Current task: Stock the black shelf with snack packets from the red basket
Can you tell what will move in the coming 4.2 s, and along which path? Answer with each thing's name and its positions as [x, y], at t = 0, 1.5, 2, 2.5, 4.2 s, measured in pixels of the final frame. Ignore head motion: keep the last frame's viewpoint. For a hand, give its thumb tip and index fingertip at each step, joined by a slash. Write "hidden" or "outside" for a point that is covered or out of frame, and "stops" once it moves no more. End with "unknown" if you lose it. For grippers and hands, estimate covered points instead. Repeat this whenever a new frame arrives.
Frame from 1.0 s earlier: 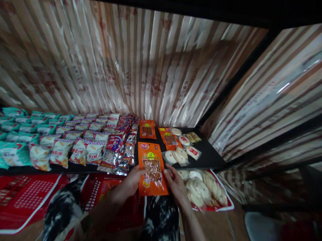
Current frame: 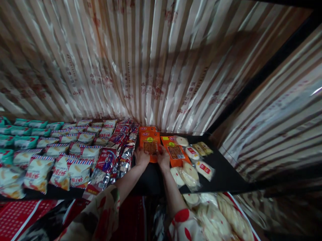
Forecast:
right hand: [158, 150]/[157, 145] [155, 148]/[154, 145] [156, 147]/[156, 143] [150, 173]/[148, 166] [114, 219]/[115, 215]

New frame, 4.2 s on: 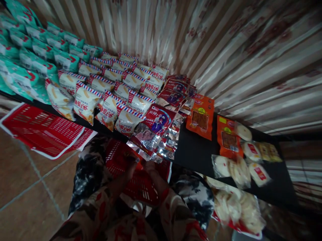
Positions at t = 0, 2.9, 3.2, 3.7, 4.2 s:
orange snack packet: hidden [213, 137] [209, 128] [206, 127] [203, 127]
left hand: [140, 160]/[140, 163] [208, 139]/[211, 135] [206, 129]/[207, 126] unknown
right hand: [139, 162]/[140, 159] [221, 141]/[219, 133] [219, 131]/[217, 124] [215, 131]/[214, 125] [212, 131]/[211, 125]

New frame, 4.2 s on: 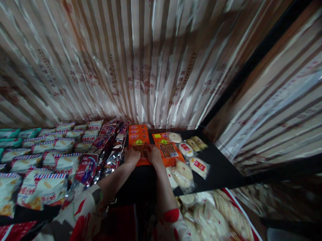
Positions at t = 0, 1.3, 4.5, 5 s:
orange snack packet: hidden hidden [101, 230] outside
left hand: [137, 153]/[135, 149] [143, 145]/[142, 139] [91, 221]/[96, 226] outside
right hand: [147, 150]/[145, 145] [147, 147]/[147, 150] outside outside

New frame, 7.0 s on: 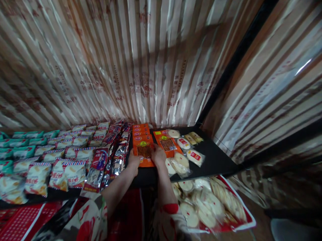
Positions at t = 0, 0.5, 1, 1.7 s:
left hand: [141, 158]/[136, 148] [142, 157]/[139, 150] [141, 155]/[139, 149] [147, 150]/[144, 143]

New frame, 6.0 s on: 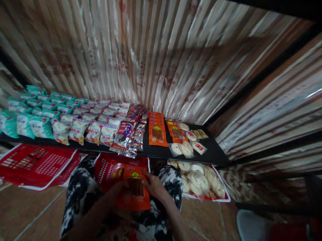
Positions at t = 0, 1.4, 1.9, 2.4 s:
orange snack packet: [135, 188] [162, 141] stops
right hand: [144, 181]/[142, 175] [172, 139]/[169, 135] [169, 137]/[166, 134] [168, 136]/[166, 134]

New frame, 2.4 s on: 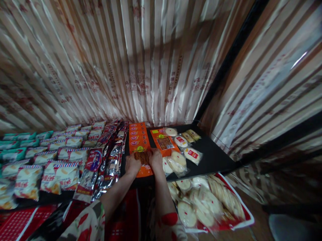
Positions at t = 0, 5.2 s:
orange snack packet: [142, 159] [128, 165]
left hand: [137, 160]/[134, 153] [34, 218]/[38, 223]
right hand: [151, 152]/[149, 149] outside

